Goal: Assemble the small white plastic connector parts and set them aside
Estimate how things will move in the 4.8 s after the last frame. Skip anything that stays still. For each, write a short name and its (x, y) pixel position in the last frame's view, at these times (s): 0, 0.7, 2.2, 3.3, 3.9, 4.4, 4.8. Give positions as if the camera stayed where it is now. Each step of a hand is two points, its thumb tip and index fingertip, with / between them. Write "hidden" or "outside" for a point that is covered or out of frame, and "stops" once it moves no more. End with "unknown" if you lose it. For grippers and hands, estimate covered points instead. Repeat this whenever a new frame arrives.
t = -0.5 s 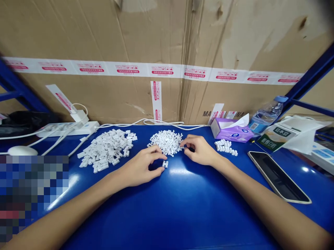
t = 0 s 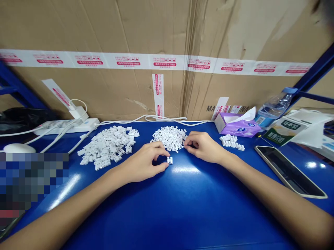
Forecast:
small white plastic lever: (184, 147) (176, 150) (173, 159) stops
right hand: (187, 146)/(185, 149) (182, 150)/(174, 151) (176, 158)/(174, 165) (178, 159)/(176, 164) (184, 156)/(174, 157) (186, 159)/(170, 162) (186, 160)/(173, 163)

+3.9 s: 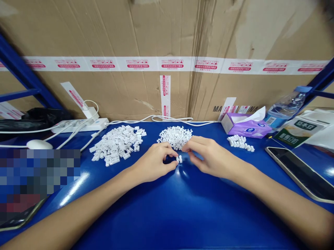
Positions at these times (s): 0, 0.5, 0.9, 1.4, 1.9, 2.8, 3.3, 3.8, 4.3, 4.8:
small white plastic lever: hidden hidden hidden hidden hidden hidden (160, 143) (159, 143) (174, 156) (178, 158)
left hand: (177, 162)/(180, 161) (177, 162)/(180, 161) (177, 162)/(180, 161) (177, 162)/(180, 162) (177, 161)/(181, 159) (156, 140)/(161, 139) (158, 144)/(161, 143) (156, 145)/(159, 147) (175, 157)/(178, 159) (177, 156)/(180, 160)
right hand: (192, 155)/(182, 156) (193, 158)/(178, 160) (193, 159)/(180, 162) (192, 157)/(178, 156) (187, 160)/(181, 159) (183, 159)/(182, 156) (183, 160)/(182, 156) (183, 160)/(182, 157) (184, 160)/(181, 158) (182, 163)/(180, 160)

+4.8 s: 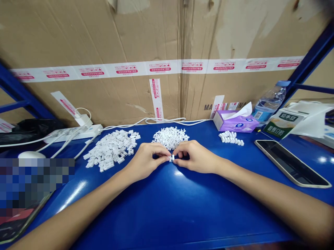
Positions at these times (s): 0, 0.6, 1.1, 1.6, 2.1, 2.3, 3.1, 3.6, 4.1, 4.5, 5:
left hand: (169, 156)/(172, 159) (169, 157)/(171, 163) (168, 157)/(172, 162) (170, 156)/(172, 158) (167, 158)/(169, 165) (167, 157)/(171, 162) (165, 155)/(170, 159) (163, 169)/(164, 150) (169, 187)/(166, 156) (165, 175)/(166, 156) (160, 176)/(163, 158)
right hand: (175, 162)/(173, 160) (175, 162)/(173, 160) (175, 162)/(174, 160) (176, 161)/(175, 160) (175, 164)/(172, 164) (176, 163)/(173, 163) (175, 162)/(173, 160) (178, 162)/(176, 153) (174, 201)/(177, 157) (174, 176)/(177, 153) (175, 178)/(179, 154)

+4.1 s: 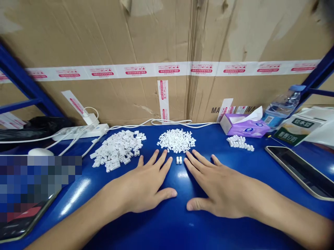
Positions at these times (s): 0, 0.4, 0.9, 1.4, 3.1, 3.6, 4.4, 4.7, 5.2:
left hand: (177, 191)/(173, 159) (172, 178)/(173, 159) (168, 179)/(170, 160) stops
right hand: (184, 207)/(184, 161) (182, 180)/(184, 156) (183, 182)/(186, 157) (187, 184)/(184, 159) unknown

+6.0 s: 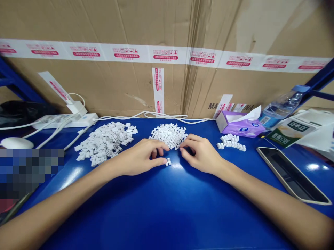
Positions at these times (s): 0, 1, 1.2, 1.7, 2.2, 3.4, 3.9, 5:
small white plastic lever: hidden (177, 149) (177, 151) (176, 152) (178, 149) (174, 158) (173, 161) (172, 162)
left hand: (167, 161)/(170, 154) (168, 163)/(171, 160) (167, 163)/(170, 161) stops
right hand: (182, 149)/(179, 151) (182, 151)/(175, 148) (181, 151)/(177, 151) (181, 154)/(178, 155) (182, 151)/(181, 153) (177, 159)/(170, 158) (173, 165)/(169, 162) (176, 165)/(170, 167)

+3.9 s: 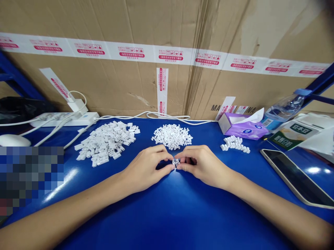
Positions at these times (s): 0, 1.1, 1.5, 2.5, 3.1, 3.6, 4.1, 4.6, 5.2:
right hand: (177, 166)/(173, 163) (181, 166)/(175, 168) (182, 164)/(177, 168) (185, 165)/(176, 165) (177, 166)/(174, 168) (178, 165)/(173, 168) (181, 162)/(179, 167) (180, 163)/(177, 169) (181, 163)/(182, 171)

